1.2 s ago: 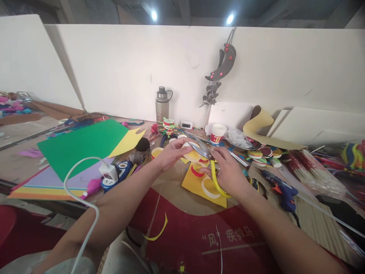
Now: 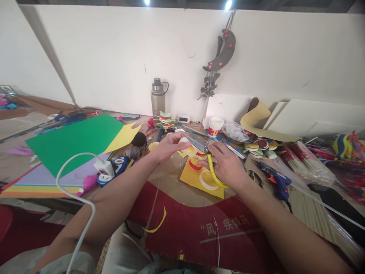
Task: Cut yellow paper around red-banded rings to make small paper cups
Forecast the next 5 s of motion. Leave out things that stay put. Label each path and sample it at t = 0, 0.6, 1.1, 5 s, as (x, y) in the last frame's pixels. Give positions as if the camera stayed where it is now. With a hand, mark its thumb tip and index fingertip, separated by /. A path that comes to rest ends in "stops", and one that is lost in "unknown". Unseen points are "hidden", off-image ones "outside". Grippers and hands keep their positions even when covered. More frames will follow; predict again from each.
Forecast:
scissors with yellow and red handles: (208, 154) (212, 153) (218, 154) hidden
white-rimmed cup with yellow base: (184, 142) (187, 149) (197, 155) hidden
curved yellow paper scrap: (188, 151) (188, 151) hidden (184, 158)
left hand: (191, 145)/(191, 142) (198, 152)/(194, 147) (198, 147)/(198, 148) (185, 163)/(184, 160)
right hand: (199, 158)/(203, 150) (200, 156)/(204, 150) (203, 153)/(212, 160) unknown

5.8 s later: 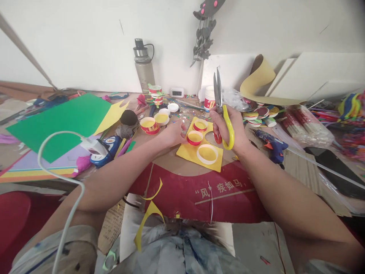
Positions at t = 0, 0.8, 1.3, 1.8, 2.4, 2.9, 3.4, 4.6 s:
scissors with yellow and red handles: (221, 113) (226, 114) (225, 110) (227, 111) (222, 112) (219, 112) (218, 130) (208, 121)
yellow paper sheet with attached rings: (200, 146) (195, 134) (192, 126) (184, 108) (189, 111) (188, 124) (187, 101) (169, 72)
right hand: (209, 110)/(211, 114) (211, 111)/(216, 114) (216, 102)/(216, 113) (216, 105)/(217, 115) (208, 115)/(206, 114) (211, 109)/(202, 117) (207, 113)/(205, 116) (194, 122)/(201, 130)

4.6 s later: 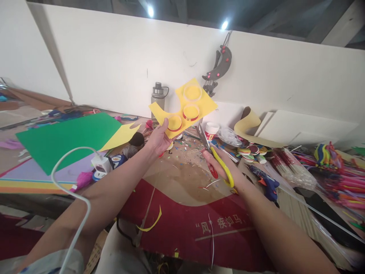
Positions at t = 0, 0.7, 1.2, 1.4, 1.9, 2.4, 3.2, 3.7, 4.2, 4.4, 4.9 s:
scissors with yellow and red handles: (212, 152) (208, 154) (207, 154) (207, 154) (208, 154) (206, 157) (217, 149) (213, 147) (209, 150) stops
yellow paper sheet with attached rings: (185, 112) (199, 126) (197, 128) (196, 128) (198, 131) (185, 141) (186, 134) (182, 128) (185, 129) (187, 131) (189, 133)
left hand: (168, 116)/(172, 115) (182, 128)/(187, 126) (184, 129)/(188, 129) (184, 130)/(189, 129) (186, 133)/(191, 132) (185, 134)/(189, 136) (184, 129)/(186, 131) (177, 124)/(180, 124) (181, 126)/(184, 126) (184, 128)/(187, 128) (187, 129)/(189, 130)
right hand: (200, 152)/(204, 159) (202, 150)/(206, 162) (203, 150)/(204, 163) (202, 151)/(205, 164) (202, 149)/(201, 163) (198, 150)/(198, 164) (205, 147)/(206, 156) (202, 154)/(204, 148) unknown

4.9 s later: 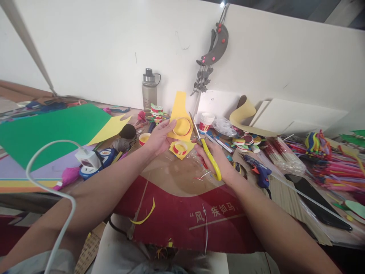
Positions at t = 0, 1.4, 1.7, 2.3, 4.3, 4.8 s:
yellow paper sheet with attached rings: (181, 123) (183, 126) (183, 126) (183, 127) (189, 126) (188, 126)
left hand: (179, 119)/(182, 121) (181, 123)/(185, 122) (181, 122)/(185, 122) (180, 125)/(185, 125) (186, 129)/(186, 122) (185, 128)/(187, 123)

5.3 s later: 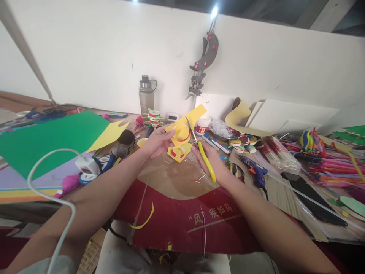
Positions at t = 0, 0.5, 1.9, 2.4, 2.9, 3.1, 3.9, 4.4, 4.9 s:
left hand: (178, 131)/(181, 128) (175, 129)/(177, 128) (185, 134)/(184, 131) (182, 133)/(182, 131) (182, 133)/(183, 130) (180, 132)/(182, 130) stops
right hand: (188, 147)/(197, 155) (187, 147)/(194, 155) (190, 145)/(196, 152) (189, 146)/(192, 151) (189, 146)/(195, 153) (189, 146)/(196, 154) (189, 147)/(191, 152) (188, 147)/(189, 151) (188, 148)/(194, 154)

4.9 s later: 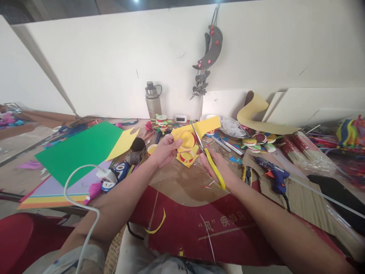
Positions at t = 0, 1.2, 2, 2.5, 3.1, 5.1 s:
left hand: (185, 141)/(187, 137) (181, 138)/(185, 135) (183, 141)/(188, 136) (183, 139)/(187, 136) (183, 138)/(185, 136) (181, 134)/(184, 134)

